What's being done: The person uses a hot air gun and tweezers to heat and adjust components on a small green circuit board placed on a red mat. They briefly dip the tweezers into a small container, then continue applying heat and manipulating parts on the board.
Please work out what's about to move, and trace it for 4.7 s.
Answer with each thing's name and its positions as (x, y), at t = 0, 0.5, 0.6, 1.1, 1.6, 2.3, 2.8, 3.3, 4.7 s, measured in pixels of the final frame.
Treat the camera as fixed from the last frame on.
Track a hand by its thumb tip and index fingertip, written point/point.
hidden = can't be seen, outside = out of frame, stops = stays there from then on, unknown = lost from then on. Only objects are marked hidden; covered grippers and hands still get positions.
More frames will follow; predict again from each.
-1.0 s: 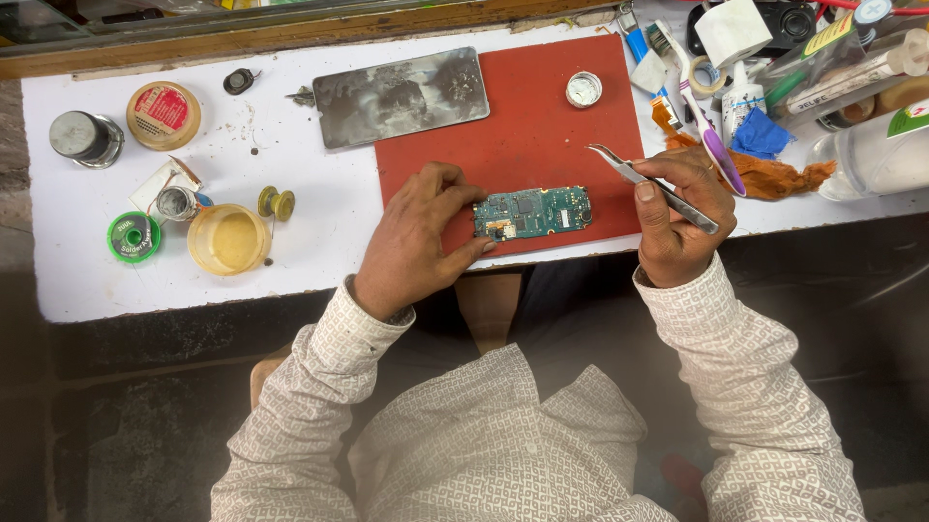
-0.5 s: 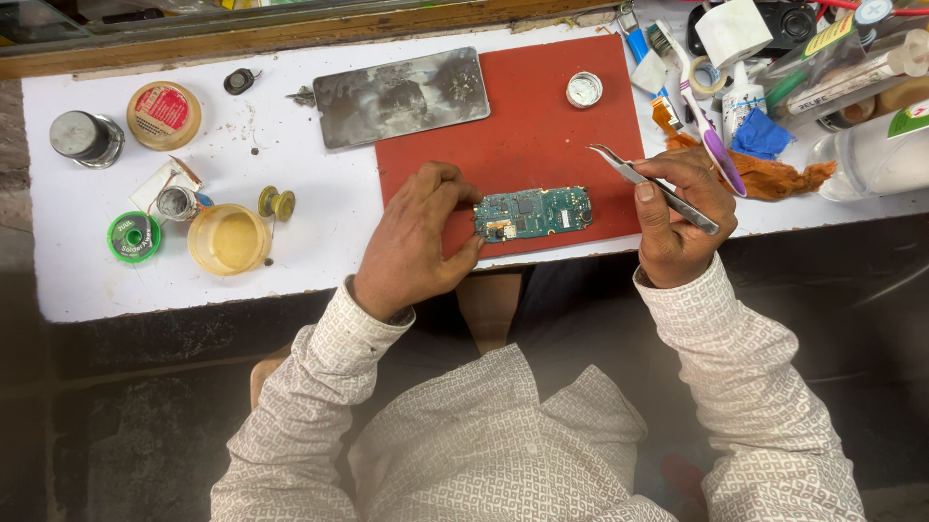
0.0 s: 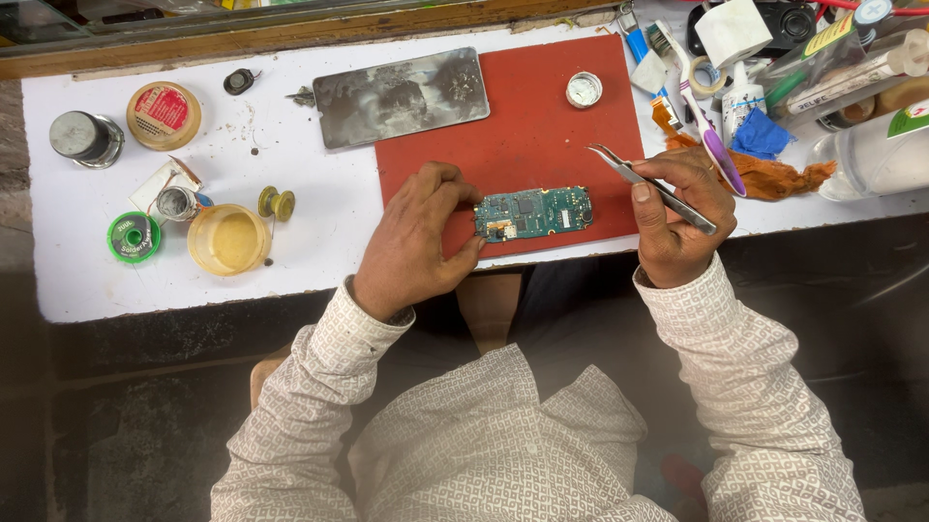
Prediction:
metal tweezers: (655, 190) (649, 191) (649, 191) (644, 189) (484, 253) (298, 163) (289, 154) stops
left hand: (477, 243)/(470, 200) (476, 243)/(468, 201) (475, 243)/(469, 201) (489, 244)/(472, 195) (488, 237)/(473, 191) (496, 250)/(483, 189) (488, 243)/(476, 193) stops
right hand: (637, 181)/(643, 167) (635, 186)/(638, 168) (634, 186)/(638, 167) (638, 189)/(639, 170) (501, 283)/(488, 263) (305, 232)/(309, 190) (415, 327)/(398, 283) (589, 249)/(595, 214) (530, 346)/(558, 342)

